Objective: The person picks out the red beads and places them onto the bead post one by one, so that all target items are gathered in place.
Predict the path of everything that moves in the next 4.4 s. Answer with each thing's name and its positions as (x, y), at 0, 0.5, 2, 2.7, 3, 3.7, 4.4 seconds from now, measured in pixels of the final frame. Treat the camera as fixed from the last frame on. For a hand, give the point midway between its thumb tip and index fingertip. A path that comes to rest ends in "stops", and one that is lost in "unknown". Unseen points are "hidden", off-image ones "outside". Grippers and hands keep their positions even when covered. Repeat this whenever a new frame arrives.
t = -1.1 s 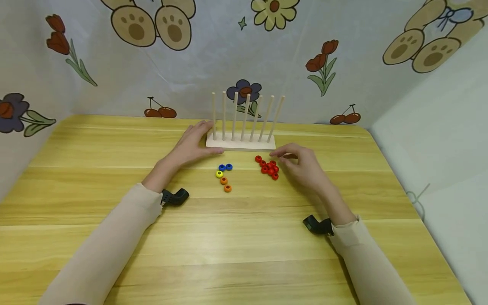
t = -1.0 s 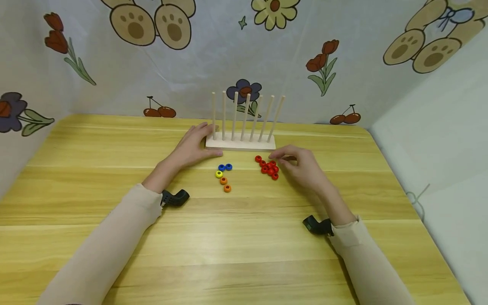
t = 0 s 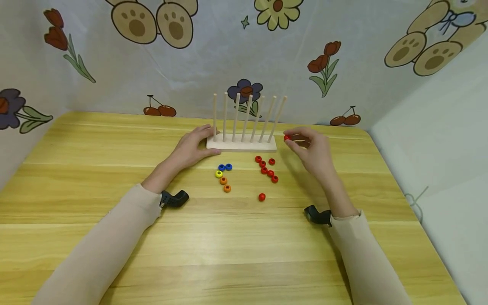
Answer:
red bead: (287, 137) (288, 99) (269, 141) stops
red bead: (271, 161) (271, 161) (271, 161) (271, 161) (272, 162) (280, 144) (295, 99)
red bead: (262, 197) (270, 211) (288, 225) stops
right hand: (288, 136) (291, 98) (290, 122) (276, 153) (272, 163) (281, 144) (299, 97)

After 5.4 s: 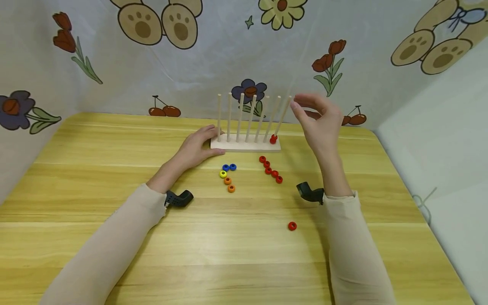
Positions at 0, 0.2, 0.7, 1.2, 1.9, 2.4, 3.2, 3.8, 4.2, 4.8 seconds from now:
red bead: (279, 180) (279, 180) (279, 180) (279, 180) (283, 174) (290, 160) (301, 103) (292, 95) (286, 108) (276, 134)
right hand: (298, 100) (300, 110) (299, 140) (283, 167) (282, 173) (291, 161) (304, 101) (295, 92) (293, 95) (307, 115)

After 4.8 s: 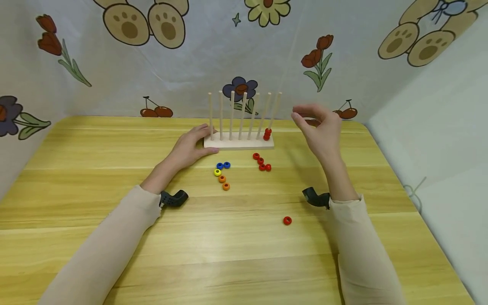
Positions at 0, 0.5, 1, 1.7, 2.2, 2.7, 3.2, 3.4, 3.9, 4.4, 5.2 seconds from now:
red bead: (268, 167) (268, 167) (268, 167) (269, 165) (275, 154) (282, 134) (289, 92) (283, 91) (280, 92) (269, 127) (269, 127)
right hand: (297, 110) (300, 127) (275, 158) (271, 167) (276, 155) (283, 132) (291, 91) (285, 88) (283, 91) (286, 98) (277, 130)

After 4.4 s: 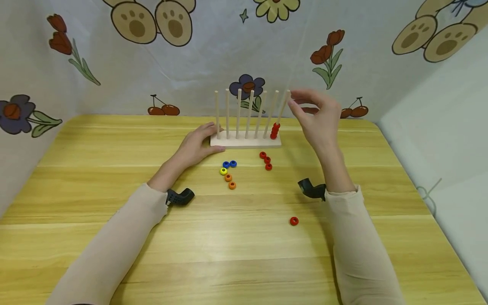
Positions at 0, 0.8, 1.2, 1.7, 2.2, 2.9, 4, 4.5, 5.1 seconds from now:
red bead: (262, 155) (262, 155) (262, 155) (261, 157) (271, 143) (289, 112) (283, 102) (278, 122) (278, 122)
right hand: (294, 96) (285, 129) (268, 149) (261, 159) (271, 145) (291, 111) (291, 89) (298, 102) (290, 130)

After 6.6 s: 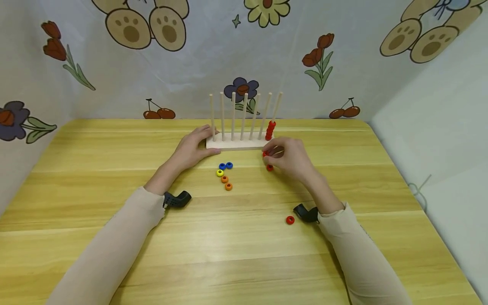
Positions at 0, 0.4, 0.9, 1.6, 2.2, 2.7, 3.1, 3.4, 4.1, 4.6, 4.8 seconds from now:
red bead: (266, 154) (269, 148) (284, 121) (281, 91) (273, 119) stops
right hand: (267, 156) (270, 150) (285, 120) (284, 89) (286, 94) (295, 109) (302, 124) (289, 135) (268, 168) (269, 167) (270, 165)

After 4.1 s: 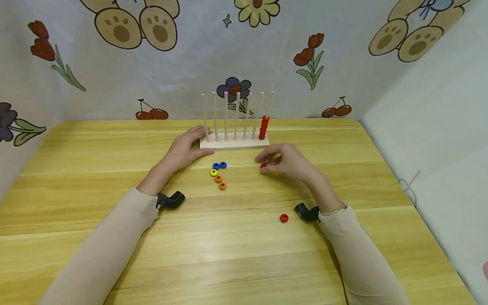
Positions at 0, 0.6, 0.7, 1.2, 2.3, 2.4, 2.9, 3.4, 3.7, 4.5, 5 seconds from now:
red bead: (263, 165) (263, 164) (263, 161) (272, 144) (274, 88) (274, 90) (267, 114) stops
right hand: (261, 167) (263, 166) (264, 164) (272, 145) (277, 87) (276, 87) (280, 96) (301, 130) (310, 147) (287, 208) (279, 217)

